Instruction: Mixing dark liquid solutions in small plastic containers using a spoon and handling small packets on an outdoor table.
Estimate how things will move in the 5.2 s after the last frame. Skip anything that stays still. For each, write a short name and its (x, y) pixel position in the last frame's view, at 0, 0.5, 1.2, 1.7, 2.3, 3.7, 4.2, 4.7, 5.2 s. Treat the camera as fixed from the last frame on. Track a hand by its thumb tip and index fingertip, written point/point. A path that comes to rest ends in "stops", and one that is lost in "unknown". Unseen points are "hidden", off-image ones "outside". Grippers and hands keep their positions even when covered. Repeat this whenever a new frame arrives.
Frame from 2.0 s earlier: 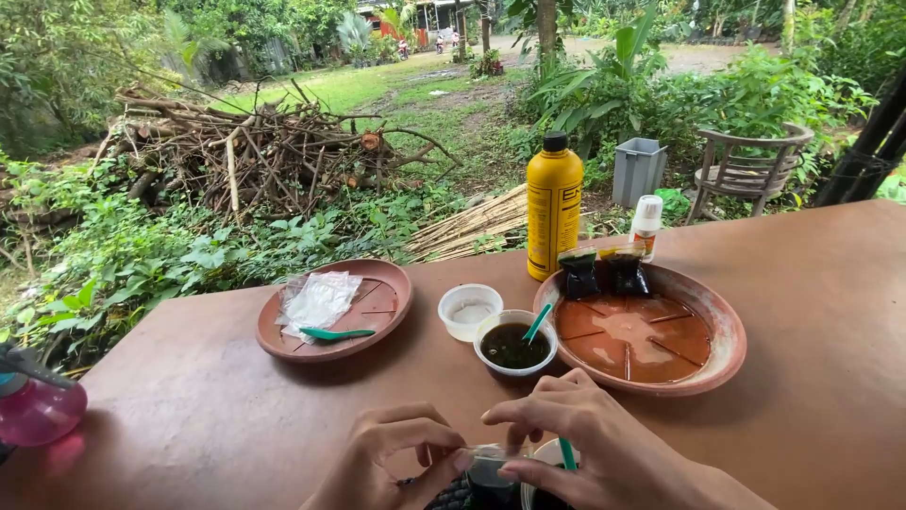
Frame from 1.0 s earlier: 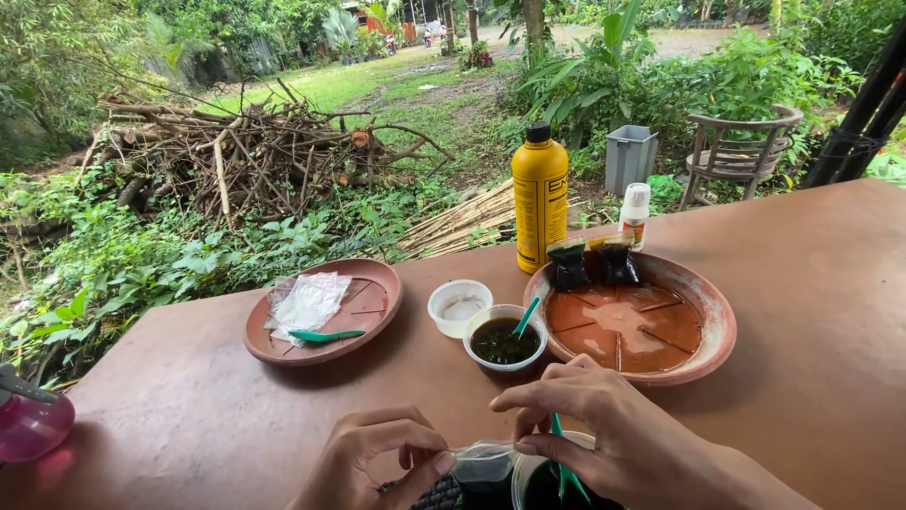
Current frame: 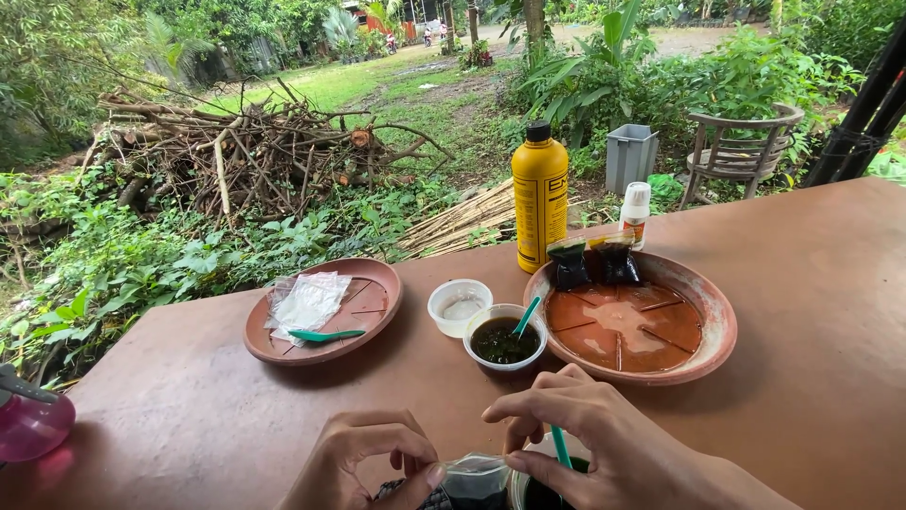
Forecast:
left hand: (447, 467)/(437, 479) (449, 469)/(439, 479) (452, 473)/(444, 482) (452, 472)/(447, 478) (414, 387)/(488, 395) (427, 389)/(510, 413) (435, 389)/(517, 417) (436, 405)/(524, 424) (438, 399)/(526, 426)
right hand: (507, 461)/(485, 422) (492, 476)/(485, 464) (495, 487)/(481, 463) (479, 479)/(482, 473) (468, 505)/(471, 489) outside/(492, 499) outside outside (536, 386)/(533, 372)

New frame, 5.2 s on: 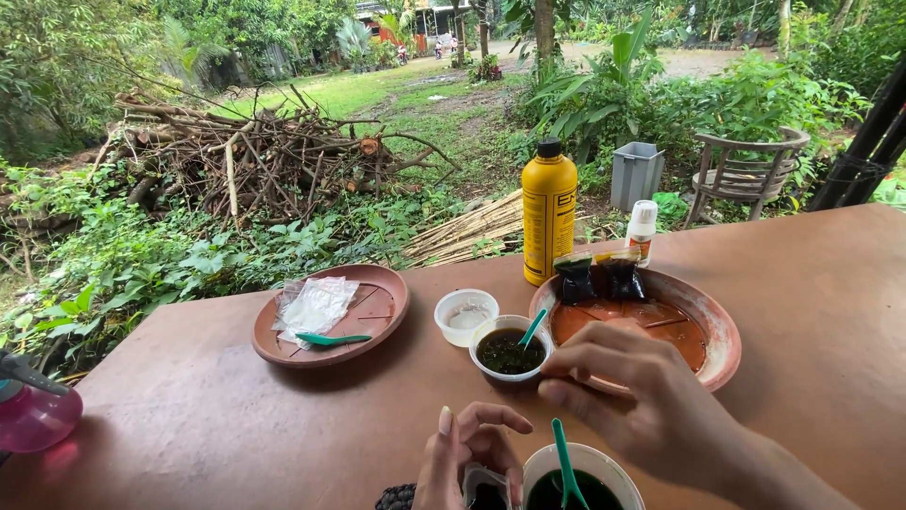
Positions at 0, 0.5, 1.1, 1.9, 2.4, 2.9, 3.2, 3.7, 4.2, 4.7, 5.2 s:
green plastic soup spoon: (568, 473) (567, 472) (557, 470) (572, 455) (572, 470) (564, 472) (564, 472) (564, 471) (575, 455) (582, 442) (545, 427)
right hand: (544, 394)/(542, 380) (548, 426)/(536, 423) (550, 439)/(543, 435) (555, 418)/(562, 431) (559, 415)/(556, 404) (833, 221)/(848, 222) (627, 311)/(635, 315) (546, 447)/(540, 450) (559, 421)/(566, 435) (579, 375)/(591, 404) (566, 359)/(566, 388)

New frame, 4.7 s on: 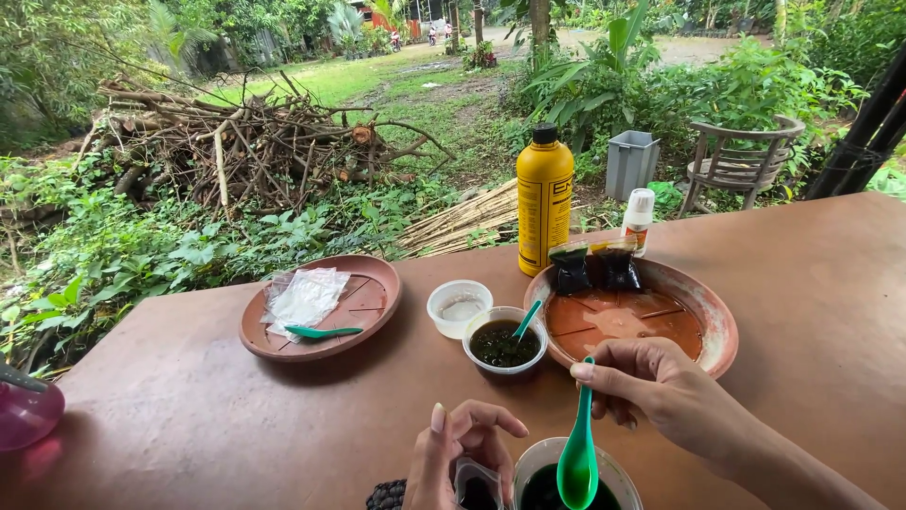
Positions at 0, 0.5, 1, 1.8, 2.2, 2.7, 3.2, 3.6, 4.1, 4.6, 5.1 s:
green plastic soup spoon: (580, 439) (542, 425) (521, 449) (566, 468) (568, 462) (565, 429) (511, 435) (534, 430) (567, 463) (566, 468) (573, 451)
right hand: (576, 370)/(589, 400) (565, 354)/(564, 384) (550, 421)/(551, 422) (548, 409)/(553, 433) (552, 402)/(560, 427) (568, 357)/(582, 387) (534, 379)/(532, 394) (565, 381)/(559, 393) (551, 401)/(562, 425) (549, 408)/(556, 430) (561, 385)/(578, 414)

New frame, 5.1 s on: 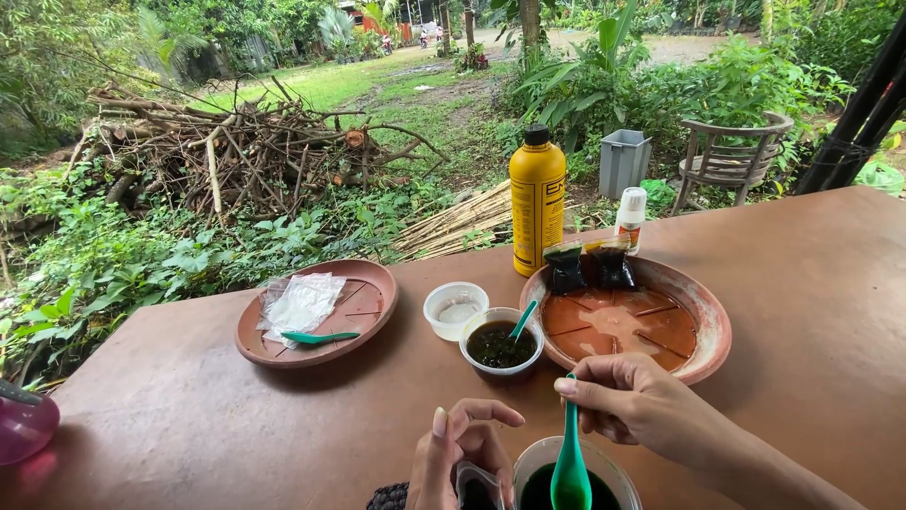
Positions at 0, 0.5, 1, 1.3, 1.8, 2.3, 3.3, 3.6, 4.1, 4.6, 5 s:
green plastic soup spoon: (571, 449) (555, 433) (509, 430) (516, 444) (569, 446) (565, 469) (565, 465) (570, 450) (543, 428) (494, 467) (552, 389)
right hand: (557, 384)/(575, 412) (557, 362)/(571, 393) (532, 378)/(529, 398) (543, 412)/(541, 419) (563, 384)/(574, 409) (547, 408)/(564, 432) (551, 405)/(568, 429) (563, 382)/(576, 407) (553, 354)/(573, 385) (500, 446)/(504, 438) (584, 327)/(581, 354)

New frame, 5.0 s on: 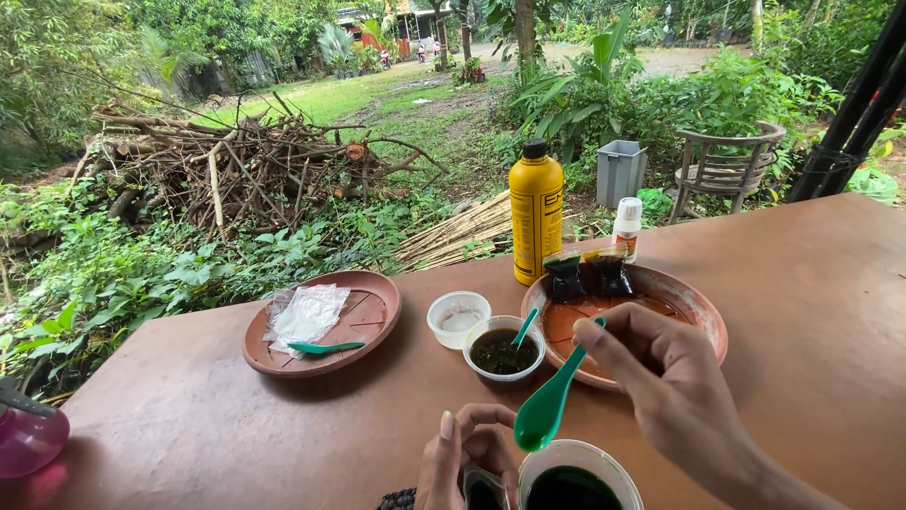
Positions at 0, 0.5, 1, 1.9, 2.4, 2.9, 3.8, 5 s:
green plastic soup spoon: (553, 391) (566, 467) (569, 470) (558, 434) (507, 440) (554, 401) (569, 465) (514, 431)
right hand: (584, 331)/(581, 356) (545, 409)/(569, 431) (546, 414)/(570, 435) (555, 366)/(565, 390) (522, 385)/(528, 409) (586, 350)/(579, 365) (551, 419)/(573, 441) (529, 371)/(532, 396)

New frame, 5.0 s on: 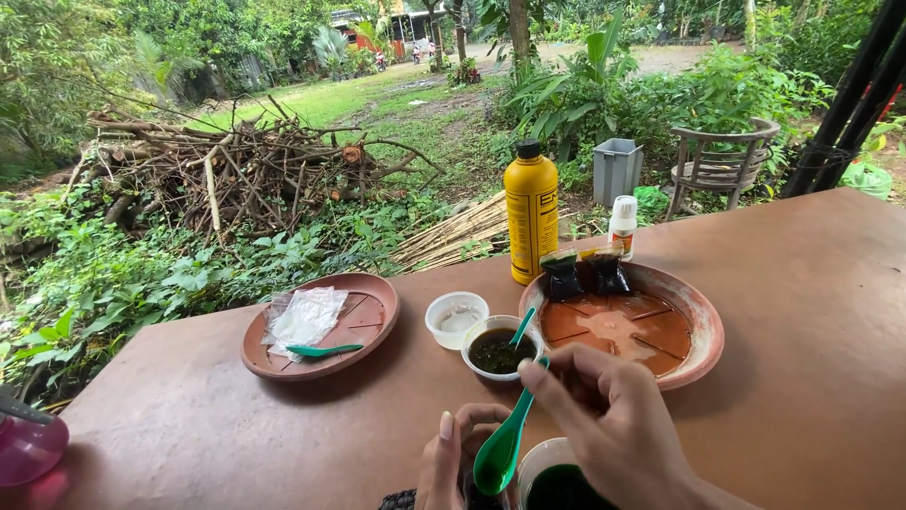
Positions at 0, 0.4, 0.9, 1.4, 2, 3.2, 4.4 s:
green plastic soup spoon: (510, 432) (542, 424) (583, 460) (571, 470) hidden hidden (573, 474)
left hand: (446, 410)/(519, 424) (444, 410)/(524, 428) (445, 412)/(523, 429) (450, 408)/(515, 403) (447, 406)/(505, 390) (444, 407)/(508, 399) (440, 413)/(512, 412)
right hand: (524, 372)/(527, 396) (569, 382)/(564, 397) (576, 404)/(594, 431) (549, 450)/(550, 398) outside/(453, 476) outside/(446, 473) (556, 430)/(552, 444)

